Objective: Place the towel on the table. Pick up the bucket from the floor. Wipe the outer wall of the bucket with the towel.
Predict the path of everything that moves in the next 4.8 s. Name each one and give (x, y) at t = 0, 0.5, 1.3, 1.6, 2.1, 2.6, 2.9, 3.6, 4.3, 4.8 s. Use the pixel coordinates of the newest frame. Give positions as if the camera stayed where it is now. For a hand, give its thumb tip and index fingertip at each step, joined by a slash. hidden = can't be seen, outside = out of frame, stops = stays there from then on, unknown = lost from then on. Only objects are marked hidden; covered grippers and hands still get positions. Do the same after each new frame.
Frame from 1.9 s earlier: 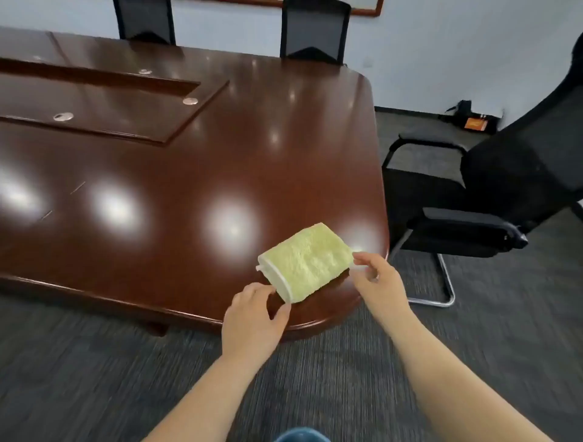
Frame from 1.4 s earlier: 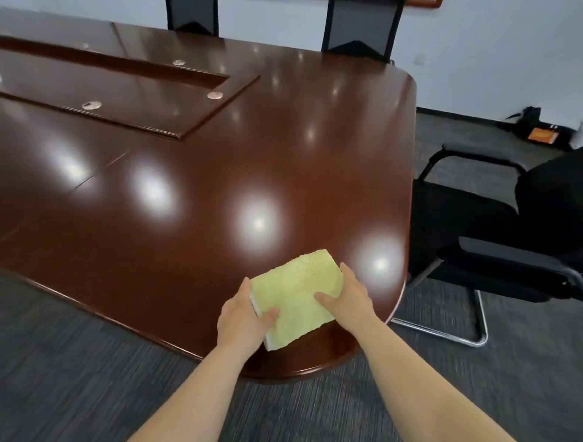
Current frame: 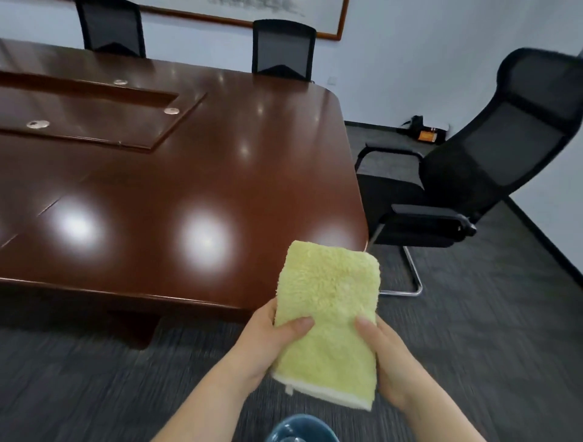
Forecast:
yellow-green towel: (328, 324) outside outside outside outside outside outside outside outside outside
blue plastic bucket: (302, 432) (302, 432) (302, 432) (302, 432) outside outside outside outside outside outside
left hand: (314, 326)/(311, 301) outside outside outside outside outside outside outside outside outside
right hand: (341, 317)/(332, 301) outside outside outside outside outside outside outside outside outside

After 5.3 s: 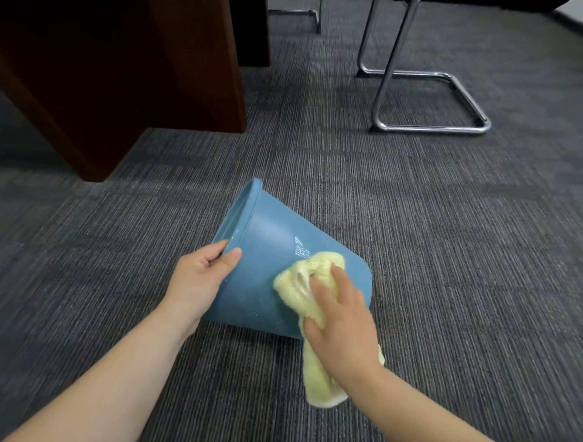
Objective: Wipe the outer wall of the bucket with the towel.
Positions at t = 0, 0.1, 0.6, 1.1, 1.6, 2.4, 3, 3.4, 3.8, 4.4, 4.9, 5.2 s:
yellow-green towel: (319, 316) (315, 318) (344, 318) (366, 321) (364, 321) (343, 326) (352, 291) (315, 283) (314, 286) (341, 294) (345, 306) (353, 313)
blue plastic bucket: (280, 267) (276, 267) (271, 270) (276, 271) (277, 270) (262, 291) (271, 274) (267, 269) (273, 268) (272, 267) (269, 267) (266, 270)
left hand: (238, 246)/(249, 238) (234, 245)/(243, 239) (227, 245)/(237, 243) (235, 245)/(246, 242) (252, 261)/(254, 241) (248, 241)/(252, 254) (252, 279)/(262, 274) (251, 265)/(264, 267) (246, 258)/(252, 241) (247, 251)/(257, 236) (236, 246)/(247, 234) (227, 247)/(239, 234)
right hand: (301, 323)/(304, 280) (303, 350)/(302, 301) (333, 313)/(336, 275) (361, 306)/(368, 275) (357, 303)/(364, 275) (334, 306)/(337, 274) (348, 265)/(356, 242) (309, 266)/(309, 230) (303, 281)/(291, 244) (332, 279)/(330, 245) (333, 291)/(335, 257) (342, 303)/(340, 268)

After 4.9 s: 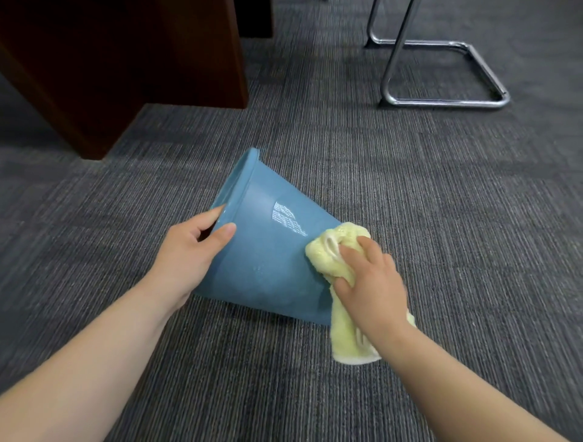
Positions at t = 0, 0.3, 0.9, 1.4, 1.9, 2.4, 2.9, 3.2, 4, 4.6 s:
yellow-green towel: (349, 285) (358, 292) (369, 309) (361, 301) (363, 296) (356, 243) (311, 259) (300, 272) (346, 273) (335, 295)
blue plastic bucket: (270, 244) (267, 248) (266, 248) (276, 241) (271, 252) (275, 250) (268, 250) (267, 248) (262, 250) (259, 251)
left hand: (233, 220)/(244, 206) (224, 222)/(235, 206) (218, 222)/(227, 207) (242, 235)/(226, 208) (225, 247)/(235, 232) (225, 229)/(233, 198) (228, 227)/(233, 195) (228, 224)/(235, 193) (221, 226)/(231, 201) (205, 222)/(217, 196)
right hand: (337, 269)/(340, 235) (346, 282)/(344, 246) (354, 296)/(354, 261) (347, 287)/(350, 253) (358, 272)/(364, 243) (351, 223)/(350, 188) (298, 250)/(281, 215) (291, 278)/(276, 242) (343, 255)/(340, 221) (326, 311)/(313, 274)

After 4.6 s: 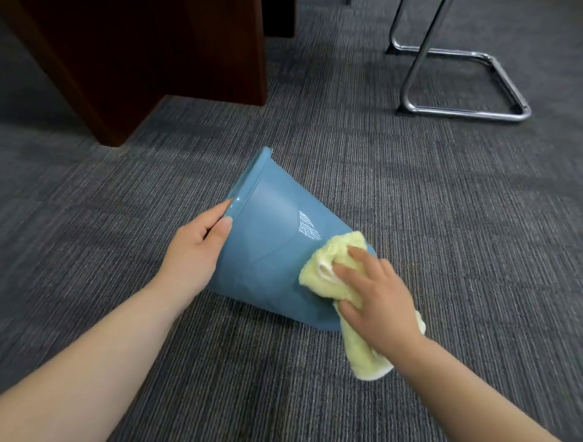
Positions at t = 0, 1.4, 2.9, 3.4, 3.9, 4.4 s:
yellow-green towel: (351, 296) (354, 305) (373, 287) (309, 246) (298, 269) (305, 287)
left hand: (230, 213)/(243, 189) (235, 206)/(252, 192) (240, 233)/(243, 202) (243, 229)/(242, 191) (240, 224)/(239, 187) (230, 216)/(232, 182)
right hand: (340, 311)/(330, 273) (343, 319)/(336, 282) (368, 260)/(367, 241) (300, 234)/(291, 195) (285, 291)/(268, 253) (294, 314)/(280, 273)

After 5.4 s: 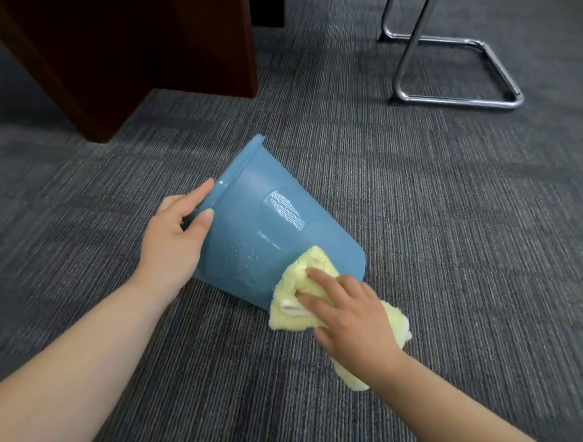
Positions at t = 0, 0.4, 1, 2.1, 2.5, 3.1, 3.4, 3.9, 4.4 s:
yellow-green towel: (328, 310) (337, 315) (356, 308) (352, 271) (349, 232) (335, 231) (318, 252) (329, 266) (344, 269)
blue plastic bucket: (273, 232) (265, 233) (259, 235) (273, 225) (280, 217) stops
left hand: (210, 205)/(207, 168) (200, 204)/(197, 169) (197, 200)/(192, 166) (198, 236)/(207, 202) (237, 224)/(235, 207) (238, 244)/(251, 215) (229, 243)/(238, 217) (228, 246)/(244, 218) (228, 234)/(239, 209)
right hand: (318, 346)/(303, 306) (326, 347)/(313, 308) (339, 325)/(336, 289) (351, 251)/(353, 222) (349, 226)/(348, 194) (325, 224)/(317, 190) (306, 267)/(293, 233) (313, 280)/(302, 247) (329, 272)/(324, 239)

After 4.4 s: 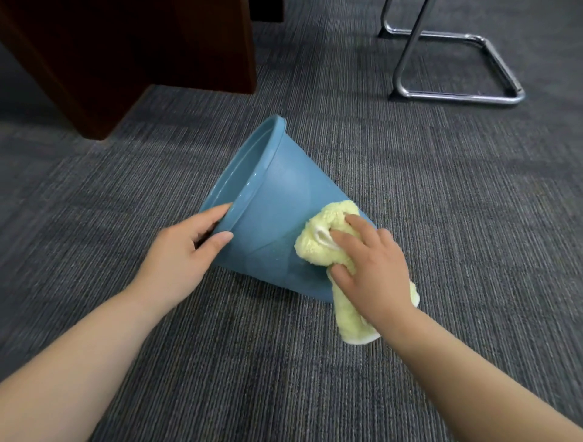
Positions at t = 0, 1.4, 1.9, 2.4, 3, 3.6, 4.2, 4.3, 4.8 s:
yellow-green towel: (348, 266) (372, 282) (372, 286) (360, 269) (320, 254) (332, 264) (330, 291) (349, 281) (375, 285)
blue plastic bucket: (282, 215) (282, 215) (281, 217) (275, 232) (281, 238) (281, 239) (281, 238) (279, 240) (279, 243)
left hand: (230, 231)/(242, 205) (214, 227)/(215, 194) (218, 227)/(220, 191) (222, 233)/(224, 217) (240, 239)/(244, 214) (236, 237)/(240, 208) (228, 236)/(234, 215) (230, 236)/(235, 216) (225, 233)/(230, 217)
right hand: (333, 269)/(328, 236) (362, 283)/(357, 255) (362, 277)/(359, 250) (354, 249)/(355, 217) (300, 249)/(283, 220) (311, 265)/(298, 234) (318, 313)/(300, 283) (332, 293)/(317, 263) (358, 286)/(350, 256)

